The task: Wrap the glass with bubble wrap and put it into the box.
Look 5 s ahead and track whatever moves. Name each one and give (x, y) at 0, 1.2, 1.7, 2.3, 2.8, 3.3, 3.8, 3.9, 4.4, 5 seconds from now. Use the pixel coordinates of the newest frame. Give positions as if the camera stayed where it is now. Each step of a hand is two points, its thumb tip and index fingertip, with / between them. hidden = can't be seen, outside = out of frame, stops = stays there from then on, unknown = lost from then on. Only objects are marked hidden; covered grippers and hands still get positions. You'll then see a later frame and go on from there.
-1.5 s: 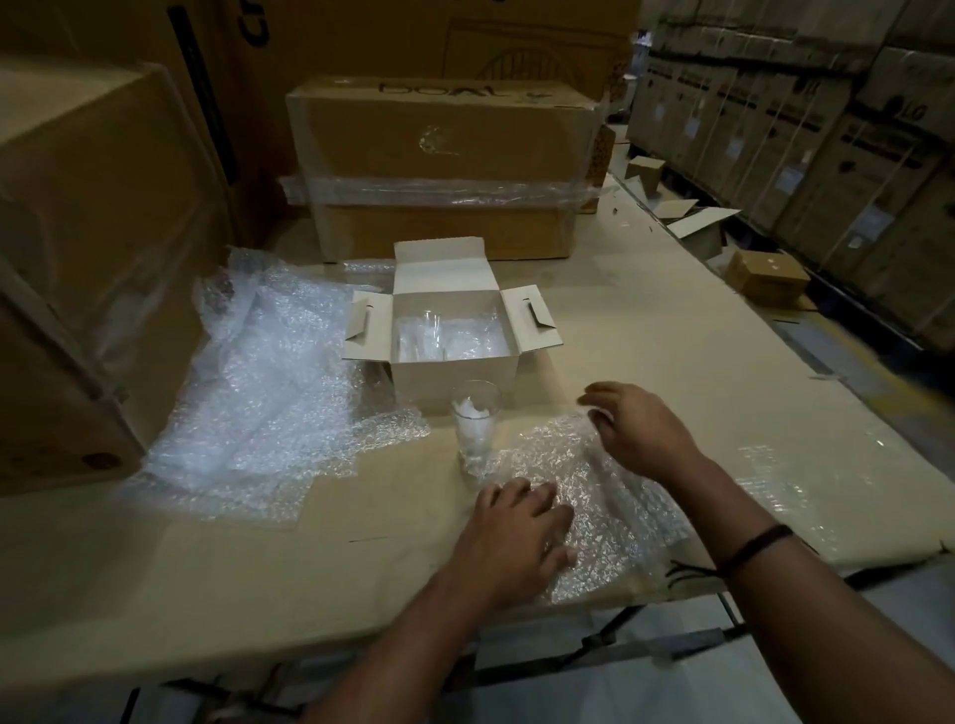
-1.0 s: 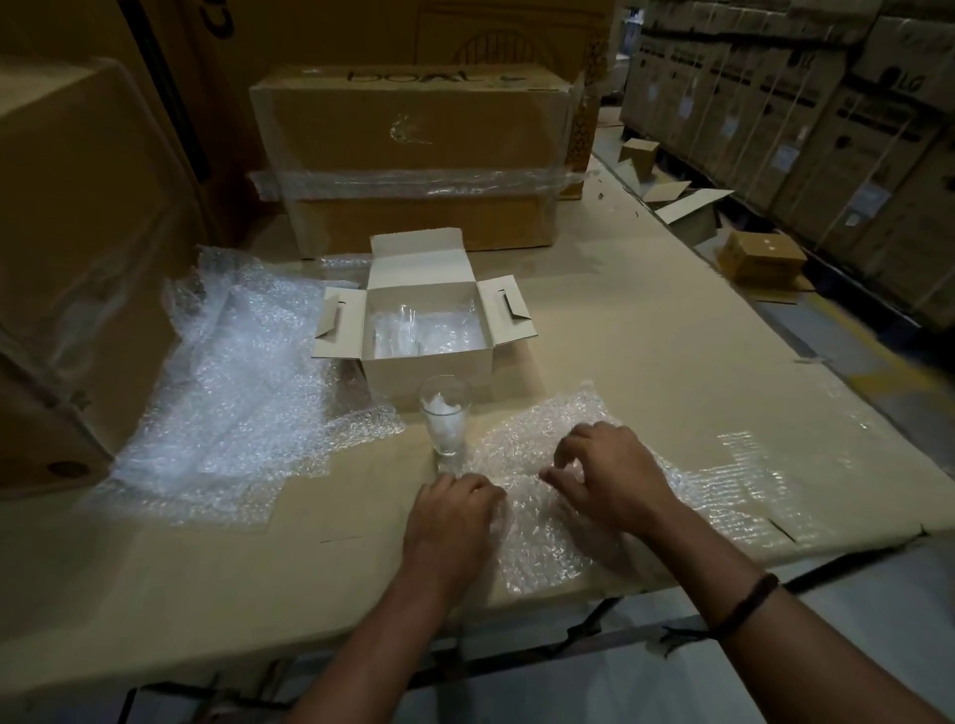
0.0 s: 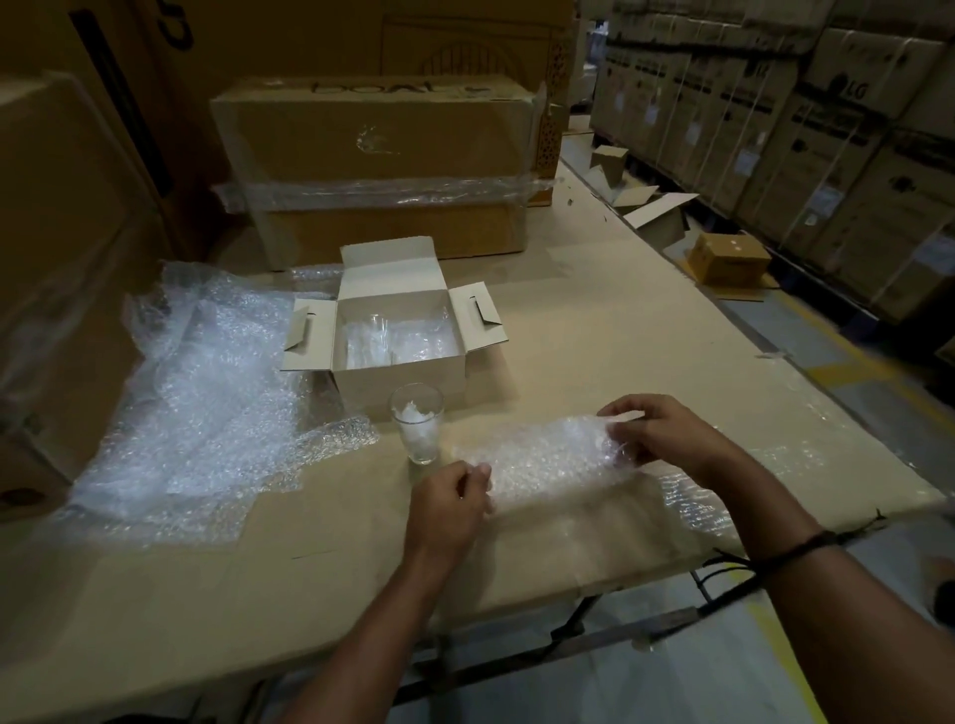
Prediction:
clear drinking glass: (419, 427) (418, 422) (417, 427) (412, 428) (417, 431) (419, 423) (419, 424) (419, 424) (416, 423) (429, 306)
small bubble wrap sheet: (549, 460) (491, 480) (439, 355) (398, 405) (406, 412) (410, 412) (411, 413) (412, 413) (414, 415) (424, 307)
left hand: (481, 464)/(487, 496) (449, 446)/(416, 418) (443, 447)/(418, 431) (440, 446)/(420, 433) (440, 447)/(418, 433) (440, 448)/(418, 426) (440, 448)/(418, 424) (440, 447)/(416, 422) (438, 447)/(418, 425) (365, 418)/(345, 382)
right hand: (612, 433)/(601, 423) (526, 465)/(510, 465) (448, 346)/(451, 337) (403, 392)/(421, 388) (426, 409)/(421, 426) (466, 408)/(408, 416) (453, 404)/(417, 408) (450, 400)/(412, 402) (419, 395)/(406, 371) (411, 339)/(433, 278)

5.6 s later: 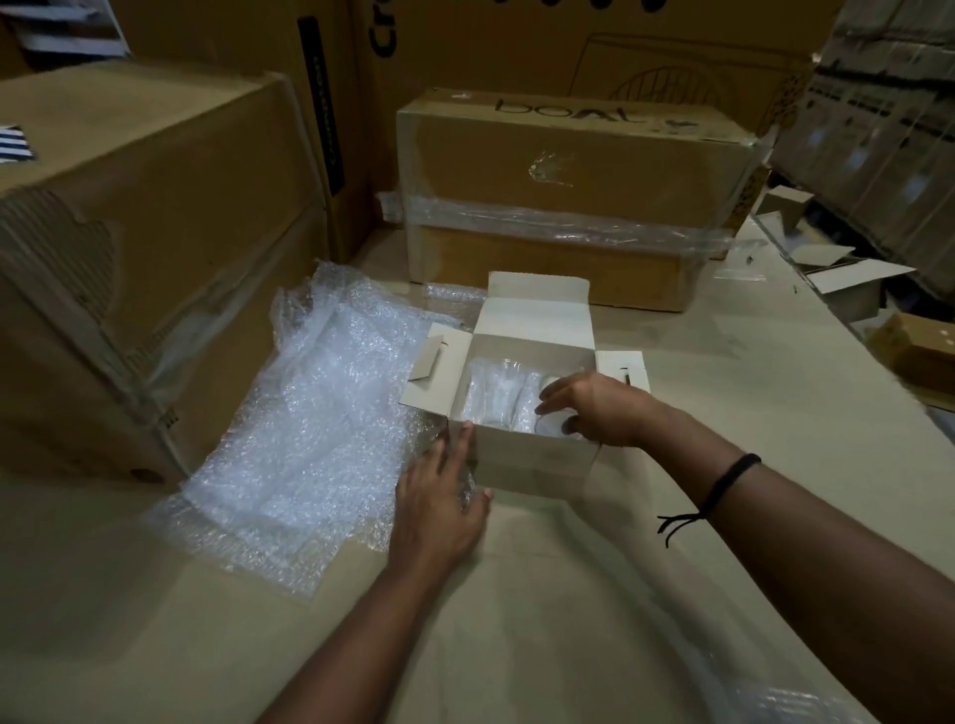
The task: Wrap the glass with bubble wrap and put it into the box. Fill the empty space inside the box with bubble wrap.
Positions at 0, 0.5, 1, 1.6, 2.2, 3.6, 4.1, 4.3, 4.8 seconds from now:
bubble wrap sheet: hidden hidden hidden (309, 415) (342, 405) (483, 573) (560, 587) (557, 595) (544, 601)
left hand: (485, 484)/(461, 415) (486, 487)/(463, 416) (413, 469)/(413, 443) (300, 428)/(308, 431) (334, 406)/(349, 390) (494, 699)/(483, 642) (510, 617)/(503, 555) (478, 592)/(450, 533) (442, 553)/(456, 554)
right hand: (568, 425)/(539, 404) (548, 413)/(536, 403) (502, 490)/(499, 476) (461, 527)/(468, 488) (461, 527)/(470, 489) (552, 529)/(538, 499) (605, 525)/(601, 482) (544, 579)/(550, 516) (590, 522)/(591, 488)

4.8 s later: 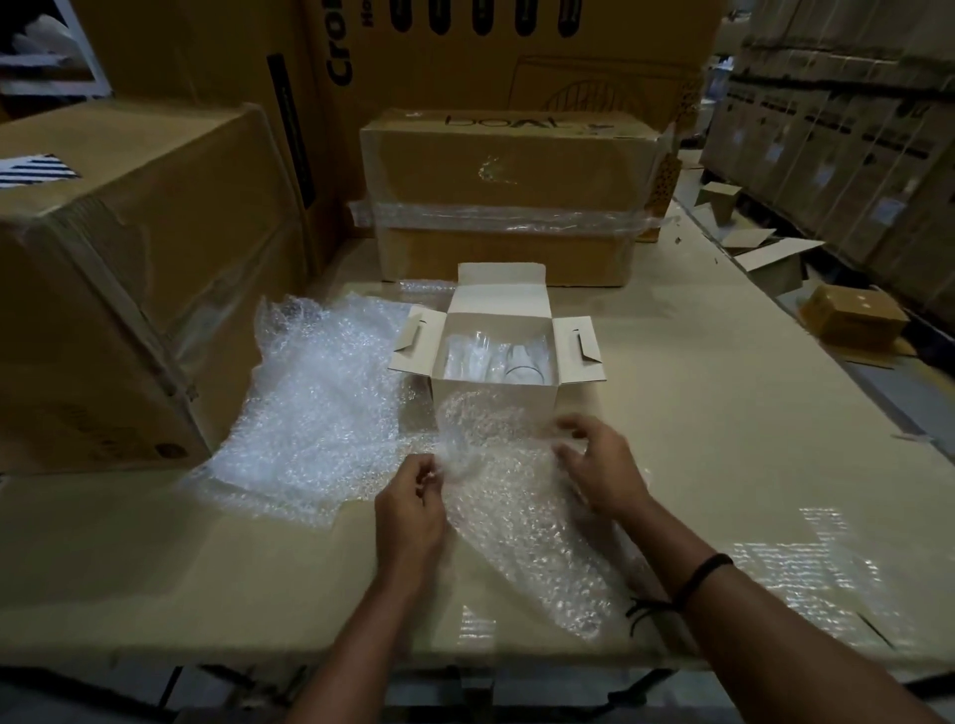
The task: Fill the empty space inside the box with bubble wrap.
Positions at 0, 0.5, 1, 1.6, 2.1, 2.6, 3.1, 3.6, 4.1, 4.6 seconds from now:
bubble wrap sheet: (522, 505) (518, 521) (512, 521) (489, 477) (487, 475) (487, 479) (487, 484) (477, 474) (491, 484) (468, 496)
left hand: (436, 475)/(447, 471) (423, 481)/(457, 458) (433, 488)/(447, 458) (433, 468)/(433, 443) (404, 481)/(422, 432) (423, 462)/(412, 434) (444, 474)/(413, 437) (439, 464)/(420, 418) (400, 498)/(435, 494) (440, 491)/(443, 459)
right hand: (554, 443)/(553, 419) (533, 452)/(537, 447) (519, 460)/(528, 431) (541, 439)/(522, 421) (560, 449)/(551, 413) (563, 442)/(552, 426) (541, 441)/(553, 409) (527, 447)/(534, 439) (599, 463)/(570, 475) (505, 500)/(489, 461)

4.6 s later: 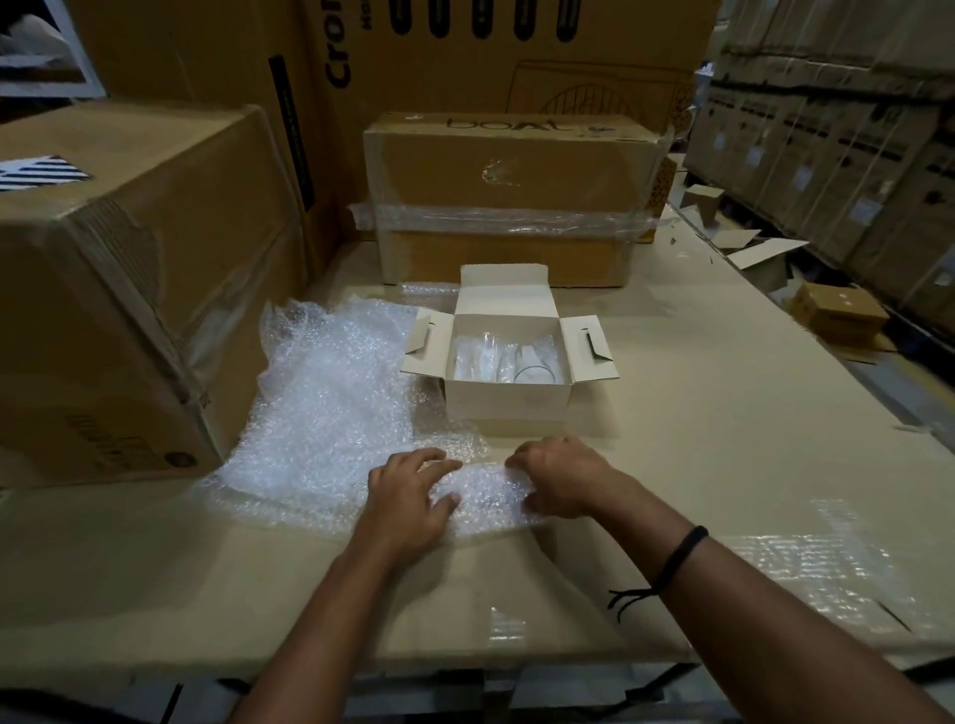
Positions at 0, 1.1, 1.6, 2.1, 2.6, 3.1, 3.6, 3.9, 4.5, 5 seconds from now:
bubble wrap sheet: (486, 497) (509, 319) (504, 325) (506, 331) (507, 331) stops
left hand: (460, 492)/(460, 461) (448, 327)/(448, 318) (463, 331)/(471, 326) (474, 334)/(499, 324) (472, 322)/(477, 328) (449, 321)/(444, 307) (485, 377)/(461, 354) (376, 401)/(358, 383) (354, 391)/(337, 379) (351, 392)/(354, 388)
right hand: (523, 500)/(505, 461) (565, 316)/(556, 303) (549, 326)/(543, 324) (540, 340)/(509, 327) (558, 335)/(552, 337) (523, 335)/(526, 320) (555, 371)/(567, 329) (533, 386)/(535, 365) (454, 465)/(458, 433) (454, 466)/(458, 433)

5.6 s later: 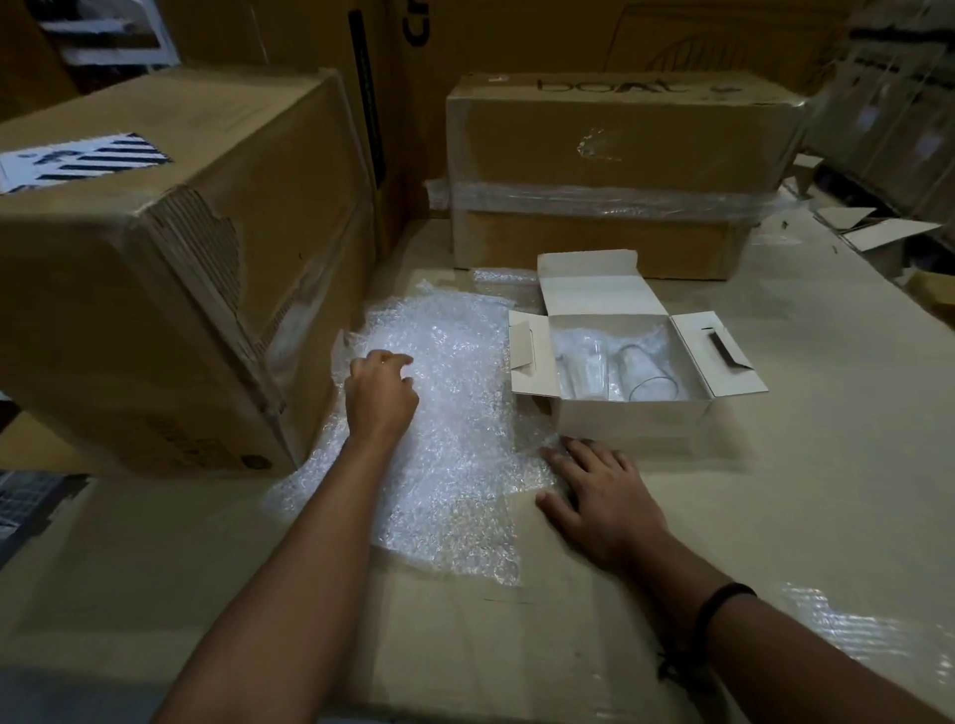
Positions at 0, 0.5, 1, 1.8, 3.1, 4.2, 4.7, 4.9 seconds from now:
bubble wrap sheet: (433, 440) (441, 431) (556, 477) (700, 497) (689, 531) (682, 513) (674, 514) (672, 496)
left hand: (404, 376)/(406, 356) (384, 319)/(382, 309) (525, 554)/(526, 559) (691, 570)/(677, 495) (625, 500)/(638, 439) (633, 543)/(643, 530) (644, 525)/(623, 481) (630, 488)/(622, 468)
right hand: (543, 490)/(545, 447) (543, 491)/(546, 446) (634, 403)/(588, 430) (783, 430)/(763, 425) (752, 516)/(759, 505) (759, 517)/(728, 511) (736, 516)/(703, 480) (732, 490)/(715, 477)

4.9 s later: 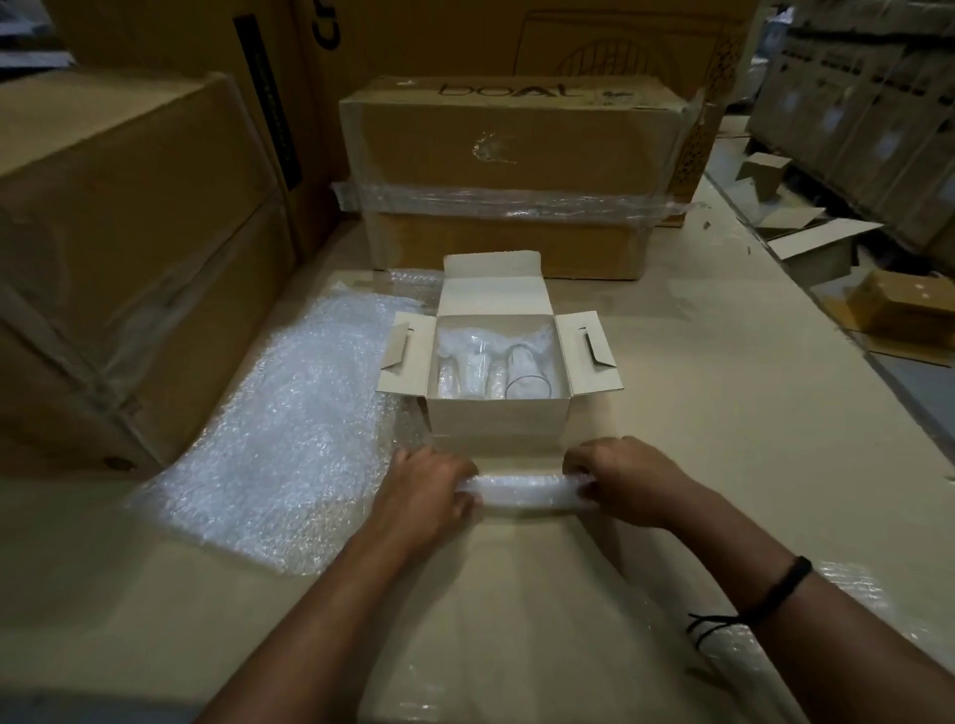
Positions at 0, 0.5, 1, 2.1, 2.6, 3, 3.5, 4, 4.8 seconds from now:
bubble wrap sheet: (525, 491) (498, 379) (502, 390) (508, 399) (493, 399) (494, 398) (494, 396) (488, 398) hidden
left hand: (482, 484)/(479, 465) (446, 374)/(465, 360) (453, 391)/(470, 387) (467, 424)/(492, 406) (478, 442)/(490, 402) (481, 446)/(473, 409) (481, 439)/(470, 388) (480, 436)/(468, 399) (334, 470)/(350, 447)
right hand: (583, 485)/(571, 472) (548, 366)/(532, 360) (562, 367)/(531, 365) (556, 419)/(542, 406) (497, 448)/(505, 410) (506, 441)/(527, 409) (512, 434)/(536, 400) (488, 438)/(505, 408) (449, 504)/(462, 457)

